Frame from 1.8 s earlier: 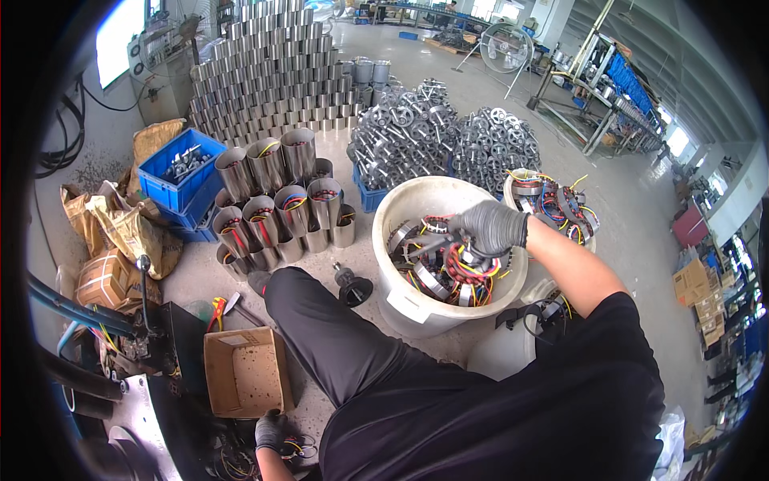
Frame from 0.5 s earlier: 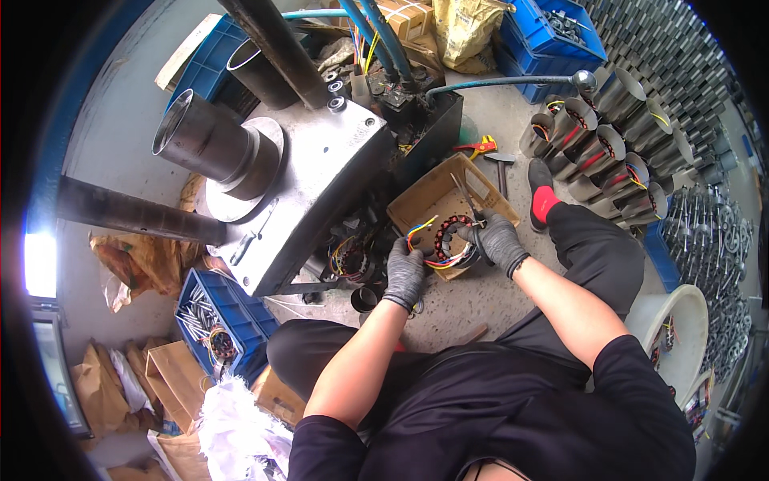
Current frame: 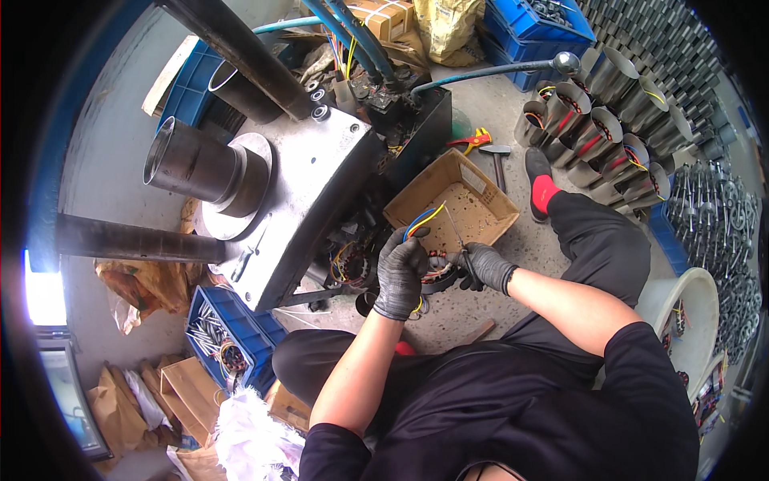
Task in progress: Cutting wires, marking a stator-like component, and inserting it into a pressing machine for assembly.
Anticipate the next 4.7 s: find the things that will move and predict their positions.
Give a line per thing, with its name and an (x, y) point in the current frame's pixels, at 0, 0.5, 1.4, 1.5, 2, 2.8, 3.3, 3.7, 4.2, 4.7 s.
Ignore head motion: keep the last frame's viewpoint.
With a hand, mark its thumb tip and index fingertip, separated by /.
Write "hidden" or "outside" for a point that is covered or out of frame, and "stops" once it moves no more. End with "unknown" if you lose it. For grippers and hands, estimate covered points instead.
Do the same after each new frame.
black-handled scissors: (464, 250) (451, 254) (457, 260) (460, 255) (450, 250) (450, 263) (449, 251) (468, 236) (472, 221) (603, 202)
ring stator with colored wires: (437, 272) (416, 267) (429, 269) (429, 272) (431, 269) (433, 271) (432, 276) (426, 270) (412, 289) (419, 295)
left hand: (414, 241)/(423, 232) (392, 239)/(399, 240) (404, 234)/(409, 234) (403, 232)/(407, 231) (413, 236)/(417, 233) (408, 234)/(413, 235) (414, 238)/(419, 241) (401, 230)/(406, 237) (412, 275)/(408, 269) (423, 274)/(417, 269)
right hand: (446, 258)/(456, 264) (440, 272)/(437, 251) (447, 274)/(449, 280) (451, 269)/(453, 275) (438, 267)/(436, 263) (437, 286)/(436, 286) (443, 266)/(440, 280) (455, 243)/(457, 254) (458, 232)/(458, 234) (587, 212)/(596, 188)

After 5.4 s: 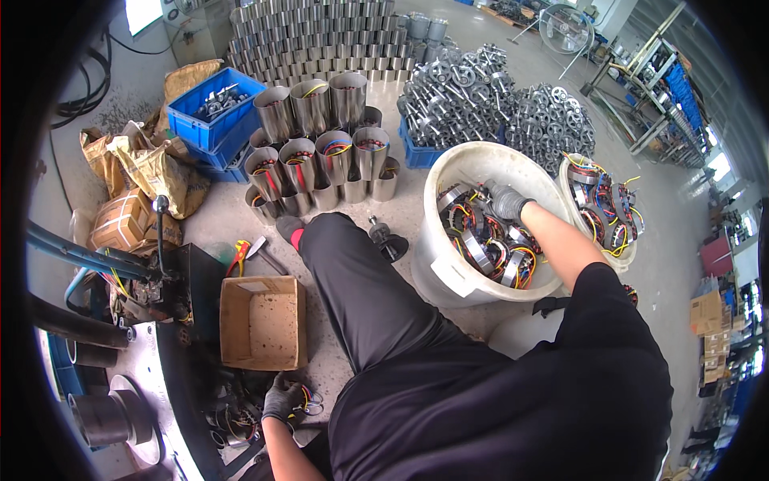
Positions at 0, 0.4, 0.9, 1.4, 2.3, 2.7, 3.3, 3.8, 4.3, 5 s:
black-handled scissors: (487, 195) (490, 182) (368, 159) (277, 392) (273, 368) (260, 344) (259, 337) (271, 346) stops
ring stator with colored wires: hidden (496, 202) (311, 217) (237, 373) (246, 388) (247, 385) (261, 388) (256, 385) stops
left hand: (297, 386)/(288, 376) (273, 372)/(272, 368) (271, 358)/(273, 357) (254, 361)/(256, 358) (222, 371)/(226, 364) (230, 372)/(234, 367) (255, 366)/(256, 363) (244, 365)/(248, 364) (246, 368)/(250, 367) (239, 368)/(243, 364)
right hand: (480, 203)/(486, 190) (487, 191)/(493, 181) (355, 208)/(343, 165) (279, 375)/(261, 385) (288, 380)/(266, 366) (261, 364)/(250, 341) (260, 355)/(263, 347) (272, 359)/(275, 355) (268, 360)/(273, 356) (272, 361)/(282, 363)

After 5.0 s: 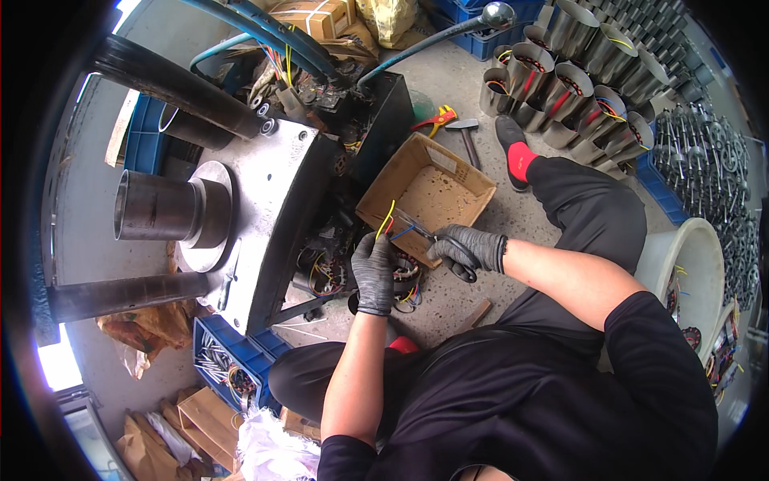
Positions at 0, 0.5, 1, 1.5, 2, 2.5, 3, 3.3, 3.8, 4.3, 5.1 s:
black-handled scissors: (430, 238) (432, 244) (427, 245) (439, 210) (450, 186) (698, 198) (667, 278) (713, 275) (559, 170) (425, 210) (430, 219)
ring stator with colored wires: (402, 271) (401, 272) (408, 268) (375, 267) (326, 257) (322, 269) stops
ring stator with colored wires: hidden hidden hidden hidden hidden hidden (654, 304) (684, 302) (509, 253) (412, 264) (410, 265)
left hand: (386, 236)/(393, 234) (385, 237)/(387, 230) (397, 239)/(398, 233) (325, 232)/(335, 234) (360, 255)/(346, 248) (382, 237)/(380, 235) (397, 247)/(396, 243) (405, 250)/(407, 229) (436, 259)/(428, 226) (355, 238)/(378, 220) (397, 236)/(409, 233)
right hand: (429, 254)/(435, 261) (431, 257)/(435, 246) (421, 267)/(421, 256) (427, 221)/(431, 222) (442, 197)/(439, 195) (689, 215)/(690, 199) (657, 283)/(658, 276) (696, 283)/(701, 270) (533, 215)/(516, 174) (422, 241)/(416, 217) (419, 242)/(421, 230)

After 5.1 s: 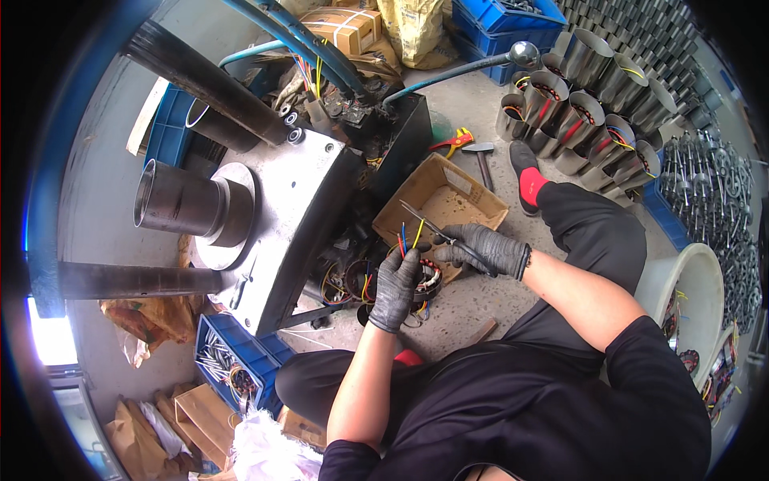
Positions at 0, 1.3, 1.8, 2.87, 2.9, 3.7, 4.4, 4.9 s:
black-handled scissors: (446, 237) (450, 251) (450, 259) (475, 217) (476, 215) (696, 290) (687, 332) hidden
ring stator with colored wires: (424, 279) (421, 282) (420, 286) (390, 282) (392, 282) hidden hidden hidden
ring stator with colored wires: (684, 365) (684, 365) (684, 365) (684, 365) (684, 365) (684, 365) (681, 372) (727, 312)
left hand: (414, 251)/(425, 248) (419, 250)/(423, 241) (427, 258)/(424, 249) (391, 261)/(391, 265) (393, 263)/(392, 266) (419, 264)/(424, 255) (430, 260)/(423, 261) (423, 257)/(431, 238)
right hand: (434, 258)/(436, 246) (449, 269)/(450, 269) (442, 278)/(444, 257) (463, 234)/(459, 221) (465, 235)/(460, 220) (688, 303)/(696, 288) (690, 349)/(694, 340) (734, 289)/(752, 265)

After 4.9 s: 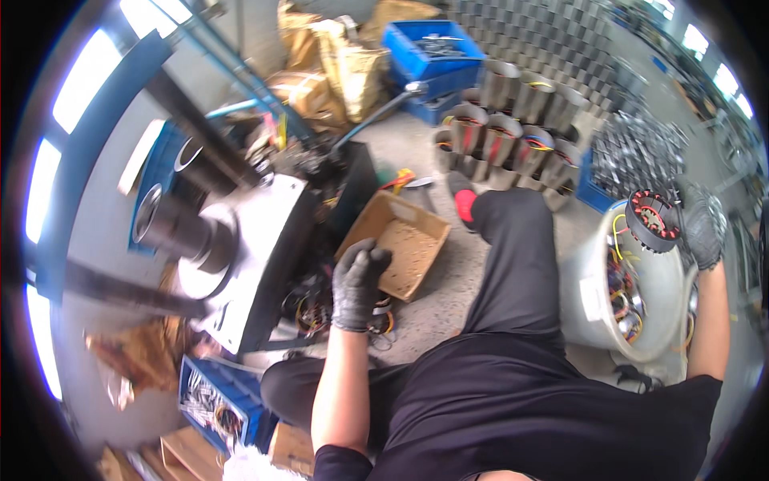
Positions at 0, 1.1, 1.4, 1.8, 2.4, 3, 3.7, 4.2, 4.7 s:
black-handled scissors: hidden (405, 251) (395, 249) (403, 245) (401, 253) (380, 256) (386, 253) (392, 263) (398, 247)
ring stator with colored wires: (652, 221) (393, 240) (388, 255) (389, 265) (381, 261) (367, 304) stops
left hand: (365, 253)/(372, 243) (373, 283)/(366, 261) (382, 258)/(384, 256) (384, 269)/(382, 262) (329, 250)/(345, 241) (352, 265)/(354, 260) (362, 265)/(364, 259) (366, 270)/(364, 262) (358, 267)/(359, 261)
right hand: (659, 208)/(672, 181) (398, 246)/(392, 254) (392, 255)/(385, 262) (404, 250)/(395, 258) (397, 265)/(395, 273) (379, 278)/(377, 267) (386, 273)/(392, 276) (393, 277)/(390, 261) (396, 265)/(396, 260)

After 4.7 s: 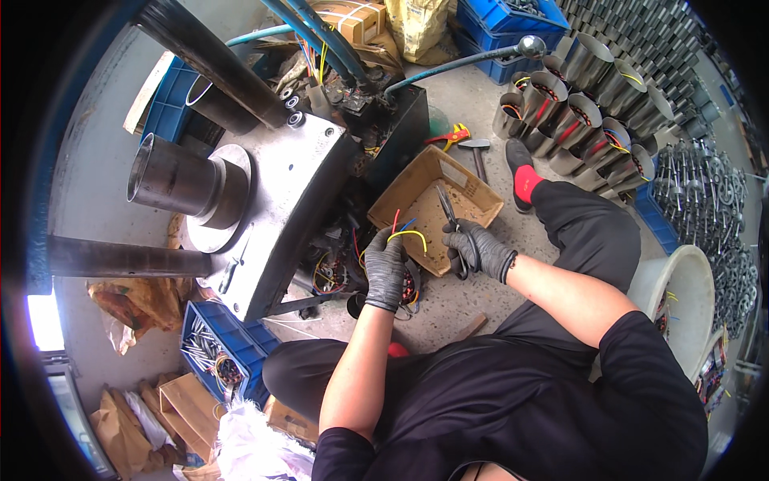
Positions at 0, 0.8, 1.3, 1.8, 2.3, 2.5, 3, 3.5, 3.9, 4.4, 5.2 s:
black-handled scissors: (453, 225) (430, 237) (435, 225) (456, 221) (444, 218) (450, 248) (433, 265) stops
ring stator with colored wires: (405, 283) (408, 283) (407, 281) (347, 287) (301, 313) (298, 325) (302, 345) (320, 305) (271, 204) (259, 192) (263, 203)
blue-handled flat blade tool: (228, 277) (228, 277) (228, 277) (228, 277) (228, 277) (228, 277) (228, 277) (228, 277) (226, 263) (222, 246) (296, 159)
left hand: (399, 236)/(402, 227) (391, 227)/(397, 230) (403, 232)/(407, 234) (286, 240)/(306, 249) (231, 252)/(251, 246) (236, 264)/(254, 263) (255, 280)/(263, 252) (231, 280)/(242, 253) (199, 261)/(182, 251) (234, 278)/(226, 268) (302, 209)/(289, 196)
right hand: (444, 240)/(444, 233) (419, 250)/(416, 247) (429, 237)/(430, 243) (449, 230)/(456, 233) (456, 231)/(457, 214) (451, 253)/(455, 234) (422, 258)/(430, 259) (338, 305)/(315, 245) (290, 212)/(266, 176) (287, 171)/(254, 169) (316, 214)/(289, 199)

